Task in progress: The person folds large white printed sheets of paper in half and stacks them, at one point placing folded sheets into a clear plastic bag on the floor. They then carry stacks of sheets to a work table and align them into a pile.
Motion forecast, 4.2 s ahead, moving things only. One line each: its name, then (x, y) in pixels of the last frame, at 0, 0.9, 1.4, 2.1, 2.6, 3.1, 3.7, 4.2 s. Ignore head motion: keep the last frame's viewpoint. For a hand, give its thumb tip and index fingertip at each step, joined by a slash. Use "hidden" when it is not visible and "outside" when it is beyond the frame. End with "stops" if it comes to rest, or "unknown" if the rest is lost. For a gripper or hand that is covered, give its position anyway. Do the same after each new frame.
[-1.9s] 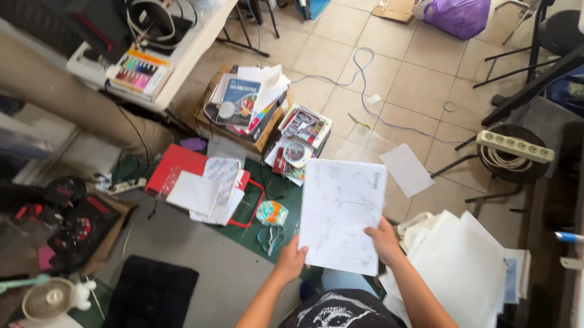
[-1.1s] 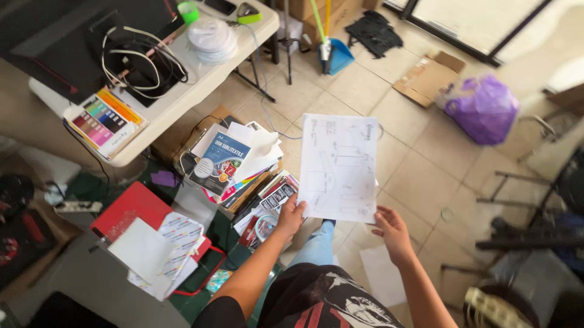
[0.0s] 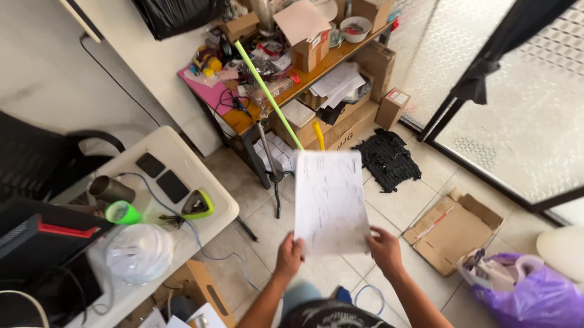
white sheet with line sketches: (330, 202) (311, 15) (303, 29) hidden hidden hidden hidden hidden
left hand: (302, 239)/(305, 235) (298, 43)/(302, 43) (297, 52)/(283, 54) (332, 274)/(323, 274) outside outside outside unknown
right hand: (367, 236)/(368, 228) (399, 132)/(396, 133) (375, 73)/(370, 77) (288, 152)/(282, 155) outside outside outside outside

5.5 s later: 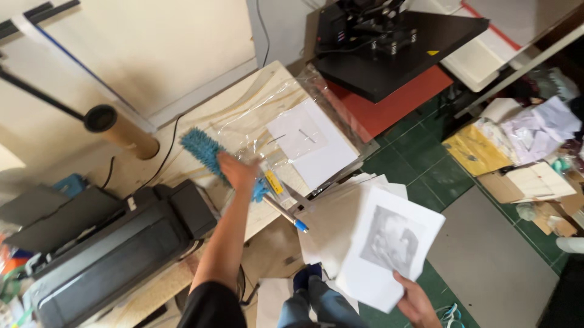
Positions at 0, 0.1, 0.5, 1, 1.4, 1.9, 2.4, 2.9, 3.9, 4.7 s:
white sheet with gray printed picture: (391, 248) (391, 255) (422, 259) (513, 266) (496, 227) (476, 165) (450, 120) (480, 193) (535, 300) (457, 322)
clear plastic bag: (260, 130) (259, 122) (260, 106) (414, 204) (495, 252) (477, 183) (542, 123) outside outside outside
left hand: (247, 153)/(236, 152) (245, 143)/(239, 144) (291, 145)/(306, 134) (432, 227)/(433, 213) (498, 213)/(490, 197) (505, 179)/(494, 165) (562, 126)/(529, 95) (547, 167)/(538, 168) outside outside
right hand: (393, 269)/(386, 263) (400, 277)/(396, 270) (423, 281)/(420, 270) (522, 287)/(514, 272) (577, 248)/(546, 233) (509, 161)/(511, 143) (480, 124)/(465, 130) (571, 188)/(525, 181) (519, 216)/(509, 226) outside/(429, 324)

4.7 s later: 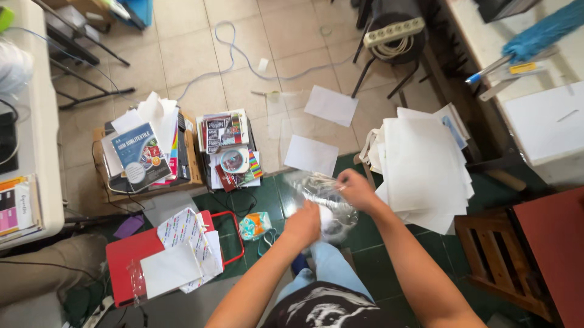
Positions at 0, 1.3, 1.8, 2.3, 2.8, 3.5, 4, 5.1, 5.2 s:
white sheet with gray printed picture: (323, 217) (339, 169) (326, 166) hidden hidden hidden hidden hidden hidden
clear plastic bag: (324, 202) (334, 172) (318, 177) (311, 185) (328, 173) (322, 160) (328, 163) (330, 157) (327, 155)
blank white paper sheet: (311, 155) (311, 155) (299, 141) (309, 157) (299, 158) (331, 157) (332, 164) (333, 157) (330, 154)
blank white paper sheet: (330, 106) (330, 106) (330, 106) (330, 106) (330, 106) (330, 106) (331, 103) (329, 108) (315, 105)
left hand: (325, 233)/(319, 210) (289, 151)/(286, 152) (292, 136)/(293, 129) (307, 175)/(305, 152) (299, 157)/(299, 147) (329, 163)/(328, 145) (328, 124)/(329, 113) (322, 120)/(322, 119) (311, 114)/(312, 109)
right hand: (336, 186)/(340, 183) (348, 169)/(349, 168) (321, 172)/(336, 154) (309, 164)/(307, 161) (335, 155)/(338, 153) (333, 147)/(332, 148) (345, 157)/(345, 158) (343, 149)/(342, 153) (334, 147)/(343, 139)

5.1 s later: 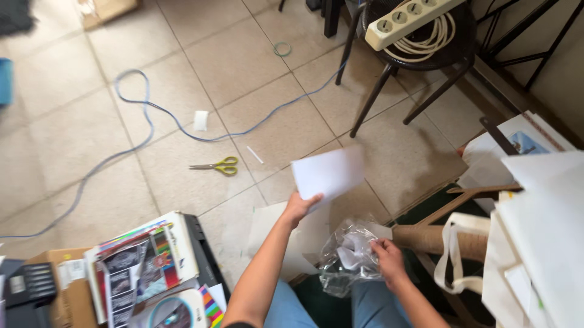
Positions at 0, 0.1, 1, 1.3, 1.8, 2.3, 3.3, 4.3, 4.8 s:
clear plastic bag: (352, 257) (349, 261) outside (342, 292) (343, 270) (343, 263) (328, 239) (339, 275) (325, 233)
blank white paper sheet: (354, 250) (351, 252) (332, 315) hidden hidden hidden hidden hidden hidden
blank white paper sheet: (328, 173) (304, 176) (261, 271) (299, 309) (337, 240) (338, 262) (327, 237) (335, 258) (315, 206)
translucent film sheet: (287, 232) (287, 232) (287, 232) (287, 232) (287, 232) (287, 232) (268, 174) (267, 282) (312, 269)
left hand: (322, 195)/(319, 192) (302, 195)/(300, 183) (259, 277)/(249, 270) (295, 311)/(277, 304) (348, 269)/(339, 243) (270, 232)/(274, 225) (253, 213)/(250, 197) (256, 252)/(237, 250) (316, 226)/(314, 214)
right hand: (370, 237)/(370, 243) (358, 244)/(369, 223) (339, 282)/(336, 268) (353, 255)/(356, 251) (335, 292)/(330, 292) (388, 247)/(383, 249) (347, 234)/(361, 214) (337, 236)/(341, 229) (328, 245)/(321, 237)

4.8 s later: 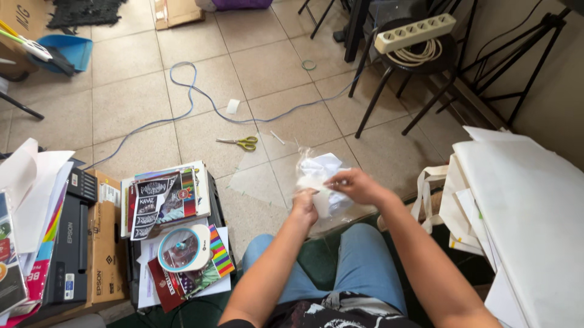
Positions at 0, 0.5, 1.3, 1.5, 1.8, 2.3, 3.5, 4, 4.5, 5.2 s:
clear plastic bag: (327, 187) (338, 193) (331, 174) (341, 173) (350, 164) (345, 161) (354, 196) (353, 167) (341, 200) (340, 200)
translucent film sheet: (315, 193) (334, 183) (328, 165) (340, 165) (348, 155) (339, 146) hidden hidden hidden hidden
translucent film sheet: (263, 180) (263, 180) (263, 180) (263, 180) (306, 189) (273, 128) (306, 167) (321, 157) (308, 179) (340, 186)
left hand: (320, 183)/(319, 177) (335, 180)/(317, 171) (319, 170)/(320, 169) (293, 171)/(278, 168) (290, 204)/(288, 197) (258, 138)/(264, 134) (289, 174)/(262, 154) (348, 179)/(358, 169) (350, 191)/(355, 164) (320, 175)/(320, 174)
right hand: (328, 189)/(323, 185) (340, 162)/(334, 163) (352, 165)/(348, 167) (367, 164)/(362, 165) (375, 156)/(370, 157) (345, 141)/(358, 116) (350, 152)/(353, 152) (356, 136)/(352, 144) (351, 199)/(352, 155) (352, 208)/(358, 176)

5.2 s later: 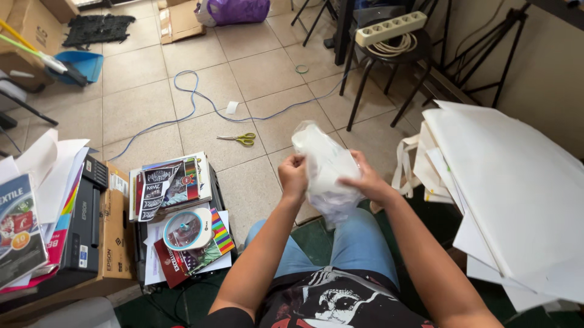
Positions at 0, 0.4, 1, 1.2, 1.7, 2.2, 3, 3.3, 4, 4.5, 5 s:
clear plastic bag: (327, 175) (331, 184) (318, 177) (316, 181) (288, 148) (264, 146) outside outside outside outside outside
translucent film sheet: (324, 157) (334, 166) (323, 154) (308, 155) (260, 30) hidden hidden outside outside outside outside
left hand: (308, 153)/(308, 153) (315, 161)/(307, 166) (332, 191)/(329, 189) (339, 197)/(335, 186) (278, 156)/(284, 140) (264, 186)/(264, 171) outside outside outside outside outside
right hand: (337, 179)/(342, 153) (339, 175)/(351, 165) (328, 170)/(331, 168) (330, 166)/(330, 164) (302, 170)/(308, 154) (303, 145)/(291, 75) outside outside outside outside outside

